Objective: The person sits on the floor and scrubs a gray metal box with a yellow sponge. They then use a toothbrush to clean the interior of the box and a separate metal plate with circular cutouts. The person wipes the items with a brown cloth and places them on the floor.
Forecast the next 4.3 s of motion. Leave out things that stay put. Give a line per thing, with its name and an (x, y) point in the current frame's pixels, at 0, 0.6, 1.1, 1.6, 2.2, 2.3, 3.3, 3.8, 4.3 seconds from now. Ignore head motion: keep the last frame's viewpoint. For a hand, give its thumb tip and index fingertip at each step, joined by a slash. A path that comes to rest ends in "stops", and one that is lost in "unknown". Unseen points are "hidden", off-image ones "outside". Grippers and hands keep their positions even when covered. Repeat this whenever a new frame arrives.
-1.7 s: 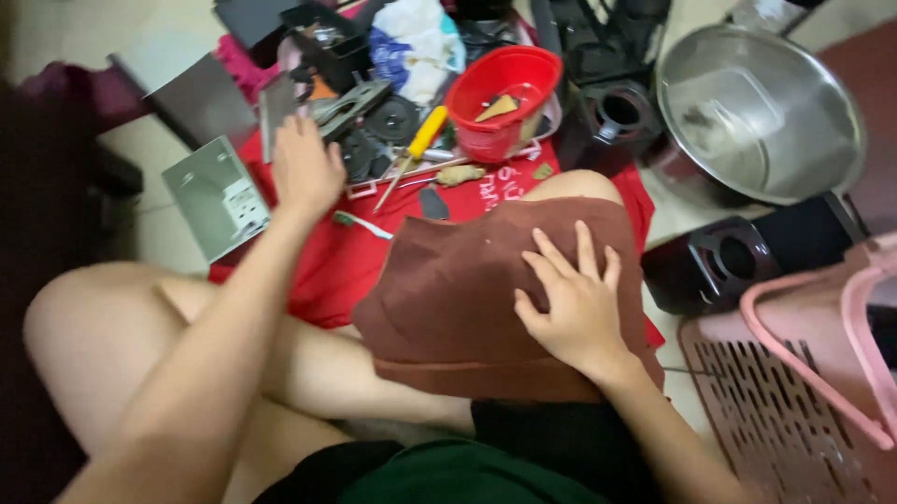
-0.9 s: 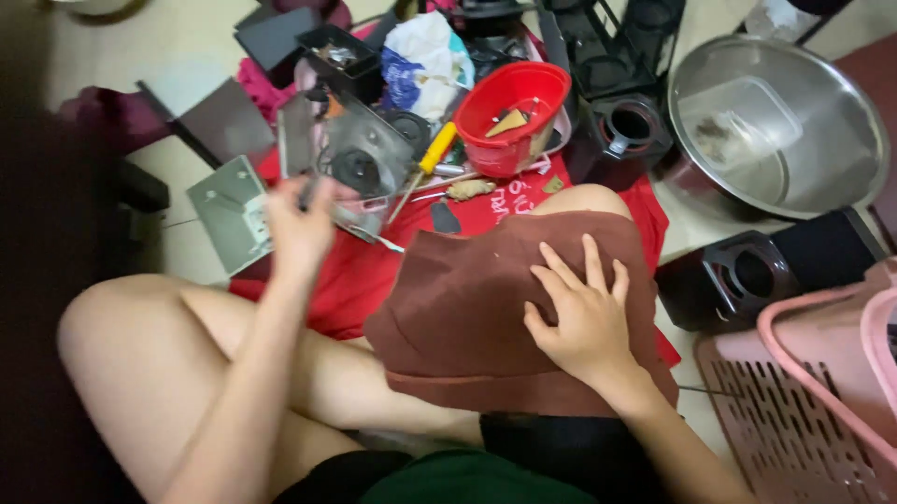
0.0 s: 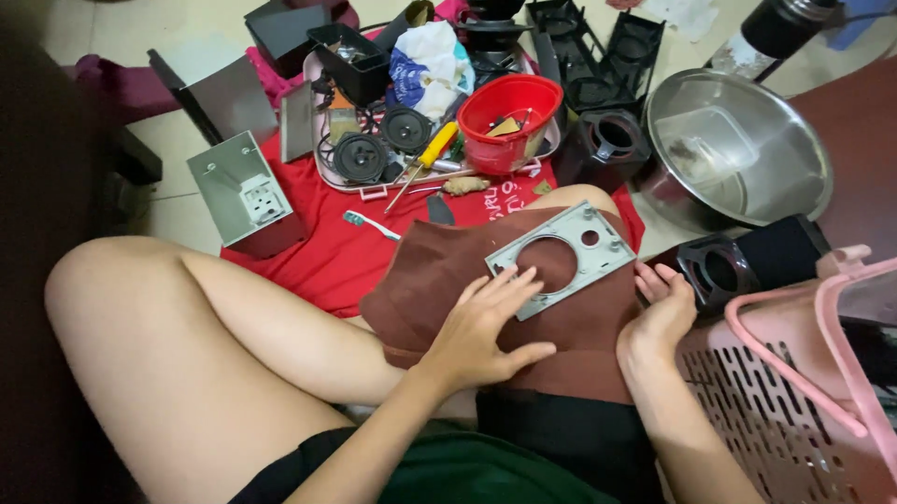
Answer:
gray plate with circular cutouts: (561, 260) (536, 287) (527, 284) (528, 285) (534, 274) (529, 277) (526, 291) (529, 285) (528, 284)
white and teal toothbrush: (376, 227) (376, 227) (377, 249) (407, 163) (689, 167) hidden hidden hidden (711, 190)
left hand: (554, 355)/(540, 285) (454, 273)/(455, 268) (397, 255)/(374, 260) (412, 161)/(399, 171) (558, 259)/(538, 242) (542, 270)/(526, 251) (490, 281)/(480, 269) (473, 293)/(459, 289) (477, 299)/(459, 290)
right hand: (681, 273)/(661, 264) (621, 245)/(615, 235) (591, 270)/(575, 271) (560, 243)/(548, 238) (673, 207)/(682, 195) (708, 203)/(718, 201) (781, 205)/(808, 196) (770, 187)/(775, 178) (720, 199)/(719, 195)

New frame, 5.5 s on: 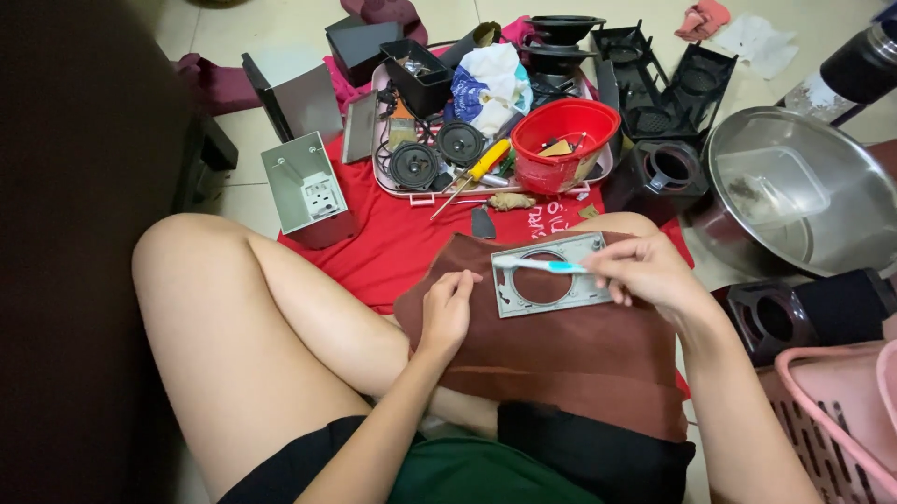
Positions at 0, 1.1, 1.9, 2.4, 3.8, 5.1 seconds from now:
gray plate with circular cutouts: (551, 276) (504, 299) (511, 302) stops
white and teal toothbrush: (558, 266) (551, 231) (553, 243) (559, 230) (561, 231) (531, 245)
left hand: (466, 274)/(481, 282) (443, 304)/(446, 303) (445, 301)/(450, 300) (447, 302)/(451, 301) (443, 298)/(453, 297) (442, 297)/(453, 294)
right hand: (593, 265)/(589, 263) (598, 247)/(582, 242) (576, 214)/(571, 216) (587, 206)/(583, 212) (593, 199)/(586, 212) (562, 219)/(552, 225)

